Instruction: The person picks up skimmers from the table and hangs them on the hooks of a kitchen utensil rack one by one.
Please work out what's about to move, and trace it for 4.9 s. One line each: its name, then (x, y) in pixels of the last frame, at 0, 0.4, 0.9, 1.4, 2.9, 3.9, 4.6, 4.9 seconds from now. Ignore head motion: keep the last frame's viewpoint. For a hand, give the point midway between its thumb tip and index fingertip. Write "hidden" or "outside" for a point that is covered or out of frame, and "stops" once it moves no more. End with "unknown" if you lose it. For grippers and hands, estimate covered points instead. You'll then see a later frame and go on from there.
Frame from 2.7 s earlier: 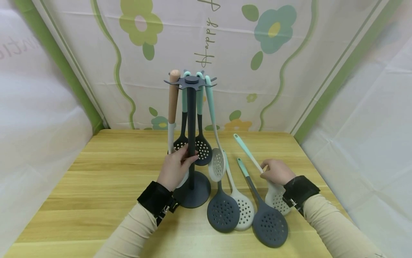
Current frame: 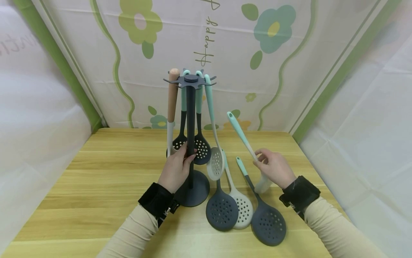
white skimmer with mint handle: (259, 166) (257, 163) (253, 160) (248, 160) (236, 157) (233, 155) stops
right hand: (255, 160) (254, 157) (249, 156) (244, 157) (232, 154) stops

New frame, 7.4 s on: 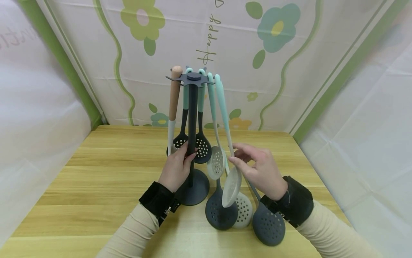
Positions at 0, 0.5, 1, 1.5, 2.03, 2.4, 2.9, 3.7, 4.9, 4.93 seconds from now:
white skimmer with mint handle: (232, 156) (229, 156) (224, 155) (219, 153) (218, 150) stops
left hand: (195, 149) (195, 149) (194, 149) (194, 149) (194, 142) (195, 133) (196, 137) stops
right hand: (230, 155) (227, 155) (222, 156) (219, 157) (223, 159) (230, 161) (237, 163) (241, 169) (252, 187) (252, 187)

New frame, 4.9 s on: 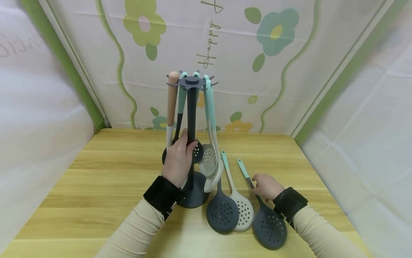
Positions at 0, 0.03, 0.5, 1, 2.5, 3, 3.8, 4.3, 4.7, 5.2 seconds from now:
dark gray skimmer with mint handle: (261, 202) (261, 202) (261, 201) (262, 199) (250, 178) (248, 174) (244, 169) (242, 165) (238, 161) (232, 157)
right hand: (252, 189) (253, 189) (254, 193) (255, 191) (245, 167) (243, 164) (241, 157) (238, 154) (234, 152) (230, 150)

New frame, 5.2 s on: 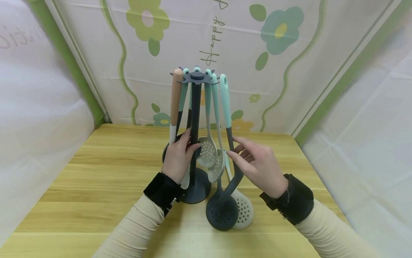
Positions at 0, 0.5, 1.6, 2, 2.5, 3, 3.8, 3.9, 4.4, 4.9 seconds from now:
dark gray skimmer with mint handle: (234, 156) (232, 155) (218, 154) (211, 152) stops
right hand: (231, 149) (229, 149) (216, 150) (217, 155) (221, 161) (225, 169) (230, 178) (231, 179) (231, 185) (230, 191)

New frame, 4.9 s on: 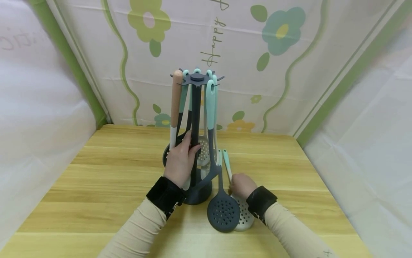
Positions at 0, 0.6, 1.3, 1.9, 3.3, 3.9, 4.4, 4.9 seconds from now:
white skimmer with mint handle: (234, 188) (233, 189) (234, 189) (237, 181) (243, 167) (242, 164) (241, 162) (236, 161)
right hand: (231, 192) (231, 192) (233, 187) (236, 177) (242, 161) (242, 158) (242, 156) (238, 157)

